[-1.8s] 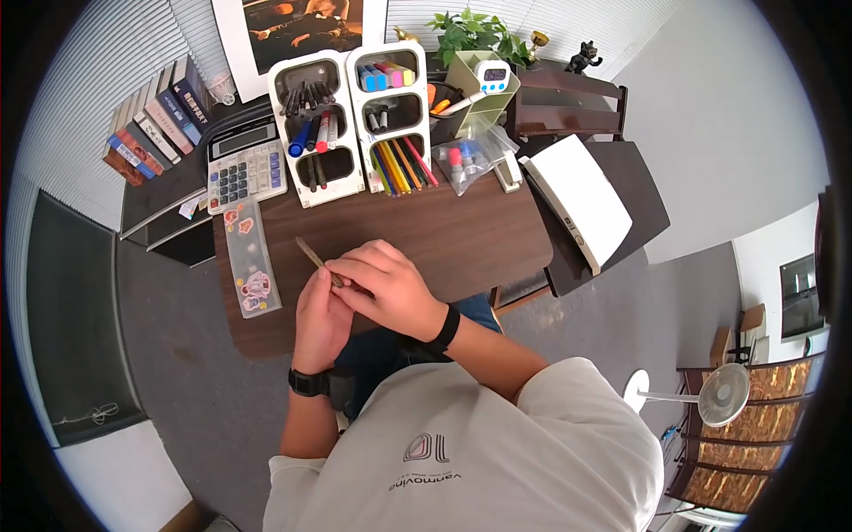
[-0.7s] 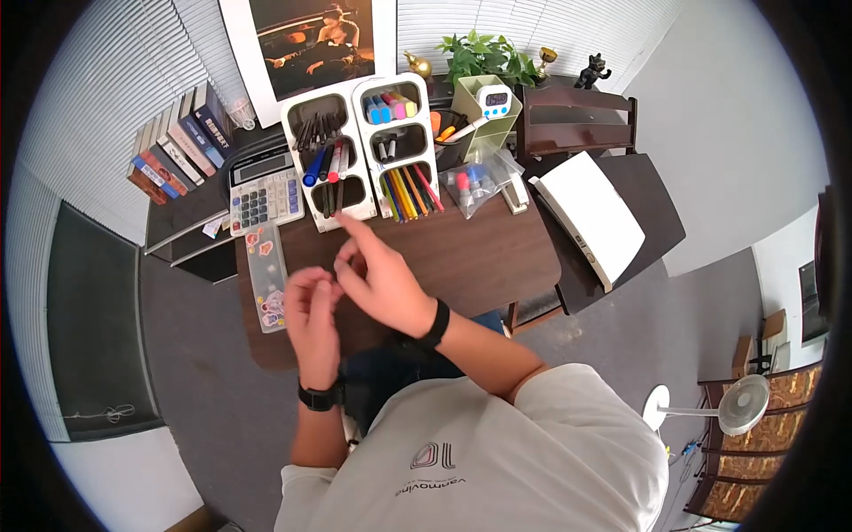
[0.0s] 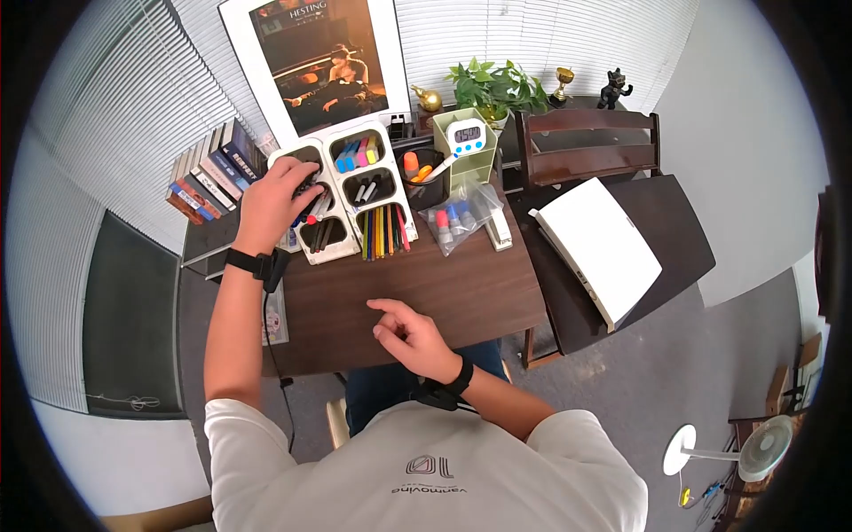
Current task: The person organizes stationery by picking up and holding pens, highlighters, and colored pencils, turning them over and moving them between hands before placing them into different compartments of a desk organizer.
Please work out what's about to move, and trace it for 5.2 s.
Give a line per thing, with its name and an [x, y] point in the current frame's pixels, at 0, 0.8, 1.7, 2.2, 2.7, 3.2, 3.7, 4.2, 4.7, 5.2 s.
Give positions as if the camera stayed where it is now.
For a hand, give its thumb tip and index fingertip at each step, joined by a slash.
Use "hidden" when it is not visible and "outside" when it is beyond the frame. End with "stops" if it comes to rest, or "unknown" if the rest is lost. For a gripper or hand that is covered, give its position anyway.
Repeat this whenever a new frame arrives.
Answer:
bunch of dark pens: [306, 177] [295, 269] [361, 306] [349, 294] [338, 295] [342, 302] [344, 308] [344, 309] [327, 307] [328, 308]
dark pen: hidden hidden hidden hidden hidden [380, 299] [290, 182] stops
dark pen: hidden hidden hidden hidden hidden hidden hidden hidden [333, 305] [300, 188]
left hand: [317, 189]/[313, 166] [252, 287]/[252, 277] [380, 307]/[383, 297] [355, 296]/[365, 290] [334, 290]/[349, 287] [329, 290]/[343, 281] [328, 300]/[348, 280] [336, 305]/[349, 291] [323, 302]/[330, 289] [321, 311]/[331, 281]
right hand: [379, 332]/[372, 302] [351, 351]/[344, 323] [366, 320]/[363, 300] [361, 318]/[366, 302] [356, 318]/[363, 312] [396, 309]/[393, 303] [281, 203]/[279, 194] [269, 221]/[268, 194] [352, 326]/[357, 318] [303, 207]/[297, 190]

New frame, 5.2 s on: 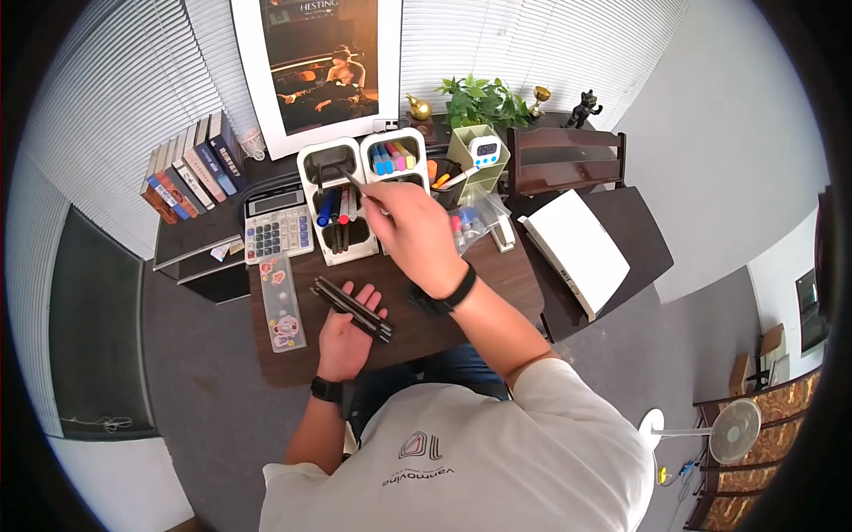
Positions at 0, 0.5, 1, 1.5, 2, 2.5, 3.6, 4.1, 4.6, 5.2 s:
dark pen: [359, 186] [319, 176] [323, 175] [323, 175] hidden hidden hidden hidden hidden hidden
dark pen: hidden hidden [355, 311] [384, 199] [323, 176] [325, 176] hidden hidden hidden hidden
dark pen: hidden hidden hidden hidden hidden [349, 305] [326, 175] [325, 175] hidden hidden
dark pen: hidden hidden hidden hidden hidden hidden hidden [359, 313] [377, 206] [334, 178]
right hand: [370, 204]/[369, 188] [332, 210]/[330, 191] [386, 327]/[391, 322] [412, 220]/[415, 205] [332, 201]/[329, 181] [377, 323]/[389, 316] [340, 198]/[335, 179] [381, 331]/[391, 324] [412, 233]/[412, 216] [348, 193]/[346, 178]

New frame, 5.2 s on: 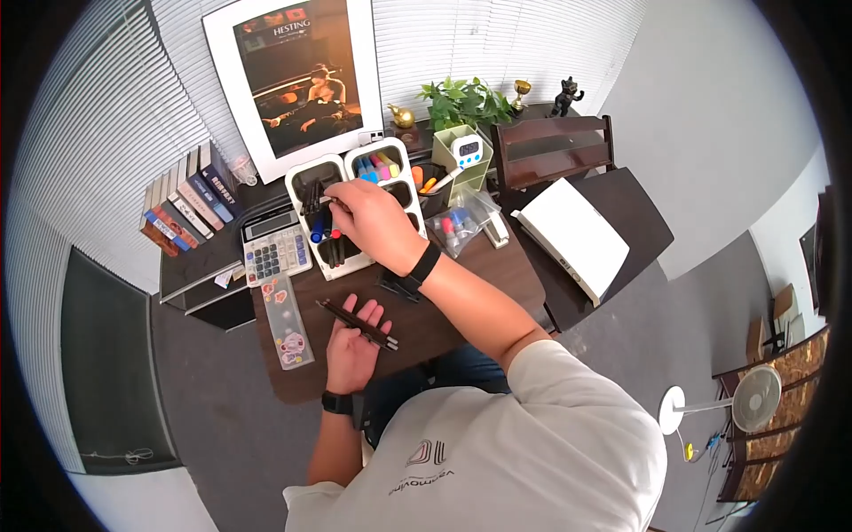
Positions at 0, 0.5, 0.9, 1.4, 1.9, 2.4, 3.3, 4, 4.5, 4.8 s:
bunch of dark pens: [358, 325] [358, 325] [356, 322] [360, 320] [359, 320] [367, 317] [317, 194] stops
dark pen: hidden hidden [363, 321] [365, 208] [317, 195] [315, 195] hidden hidden hidden hidden
dark pen: hidden hidden hidden hidden hidden [375, 317] [327, 202] [321, 191] hidden hidden
dark pen: hidden hidden hidden hidden hidden hidden [356, 320] [360, 321] [345, 195] [330, 191]
left hand: [357, 329]/[353, 295] [353, 320]/[350, 294] [354, 317]/[352, 294] [361, 329]/[353, 293] [360, 325]/[351, 295] [358, 323]/[357, 302] [350, 316]/[353, 313] stops
right hand: [336, 207]/[332, 193] [339, 248]/[337, 235] [385, 331]/[392, 323] [391, 228]/[384, 209] [329, 208]/[323, 185] [391, 332]/[382, 313] [348, 213]/[344, 197] [385, 346]/[373, 329] [356, 209]/[354, 193] [354, 210]/[346, 182]

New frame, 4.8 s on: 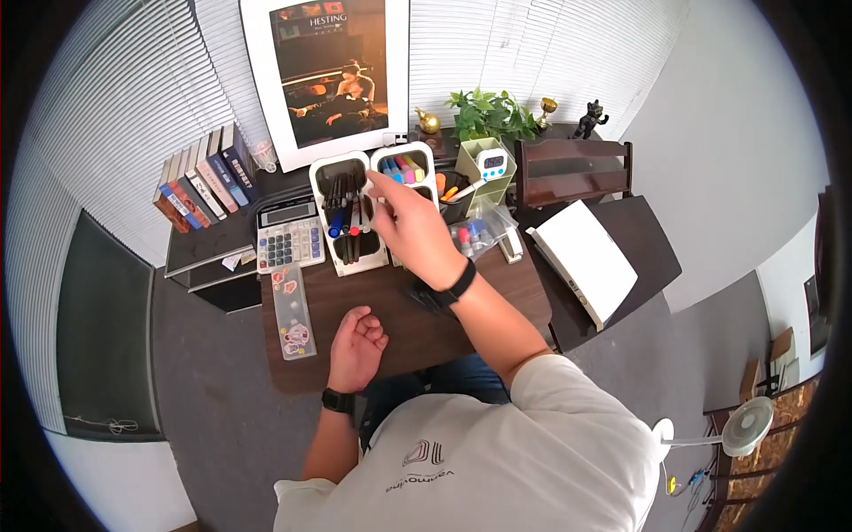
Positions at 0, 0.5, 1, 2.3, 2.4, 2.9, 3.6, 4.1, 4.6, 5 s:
bunch of colored pencils: [414, 246] [414, 246] [421, 247] [393, 312] [398, 322] [397, 316] [402, 316] [386, 322] stops
dark green pencil: hidden hidden hidden hidden hidden [402, 313] [414, 318] [418, 255] stops
yellow pencil: hidden hidden hidden hidden [403, 322] [390, 316] [395, 319] [387, 322] [382, 317] [392, 318]
left hand: [352, 314]/[364, 310] [361, 311]/[372, 307] [353, 313]/[366, 306] [399, 303]/[412, 304] [404, 313]/[414, 308] [395, 316]/[405, 300] [396, 313]/[405, 301] [393, 319]/[398, 307] [383, 317]/[392, 306] [393, 313]/[401, 306]
right hand: [378, 209]/[372, 181] [462, 249]/[423, 268] [425, 243]/[422, 263] [435, 348]/[439, 322] [432, 364]/[431, 328] [432, 367]/[427, 343] [438, 367]/[437, 350] [422, 266]/[418, 252] [423, 299]/[423, 276] [440, 361]/[438, 342]

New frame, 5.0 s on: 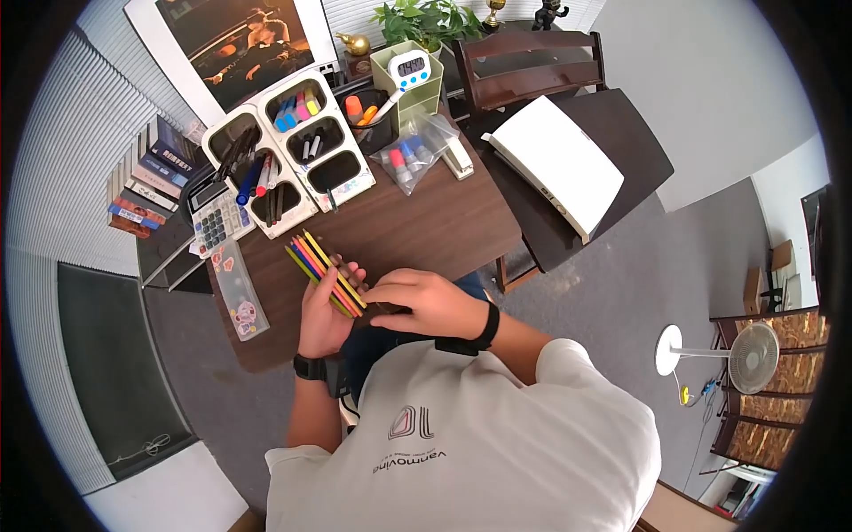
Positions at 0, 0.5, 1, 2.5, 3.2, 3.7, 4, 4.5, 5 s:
bunch of colored pencils: [325, 274] [329, 271] [328, 273] [311, 231] [312, 241] [332, 281] [330, 270] stops
black pencil: [341, 274] [345, 204] [334, 194] hidden hidden [327, 192] stops
yellow pencil: [335, 270] [338, 262] [338, 263] [337, 181] [334, 188] stops
dark blue pencil: hidden hidden hidden hidden hidden [345, 275] [378, 232] [340, 195] [337, 192]
left hand: [328, 268]/[337, 257] [317, 269]/[340, 248] [317, 272]/[339, 251] [310, 219]/[320, 206] [308, 229]/[319, 213] [326, 272]/[336, 253] [315, 275]/[334, 250] [311, 273]/[335, 249] [336, 269]/[343, 254]
right hand: [379, 319]/[370, 299] [347, 214]/[339, 192] [353, 220]/[336, 190] [353, 207]/[343, 190] [356, 215]/[347, 196] [380, 308]/[368, 295] [410, 252]/[404, 235] [353, 206]/[341, 187] [377, 300]/[354, 288]

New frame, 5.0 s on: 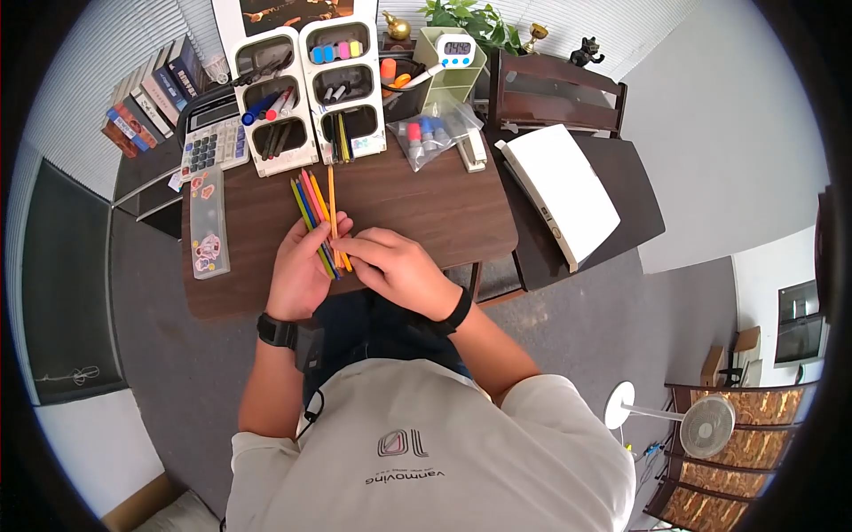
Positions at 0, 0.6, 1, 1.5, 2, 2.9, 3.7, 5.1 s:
orange pencil: [333, 213] [387, 220] [360, 128] [352, 136] stops
golden yellow pencil: hidden [325, 221] [323, 219] [324, 216] [336, 235] [358, 135] stops
pink pencil: hidden [316, 219] [315, 218] [316, 216] [314, 214] [319, 219] [382, 233] [362, 134]
left hand: [323, 222]/[334, 209] [307, 219]/[320, 204] [294, 223]/[317, 202] [301, 223]/[318, 201] [315, 226]/[318, 202] [298, 226]/[317, 202] stops
right hand: [359, 265]/[339, 243] [408, 256]/[416, 244] [373, 154]/[371, 136] [363, 237]/[344, 211] [363, 275]/[353, 262] [368, 214]/[351, 195] [400, 253]/[405, 239] [361, 272]/[351, 252]

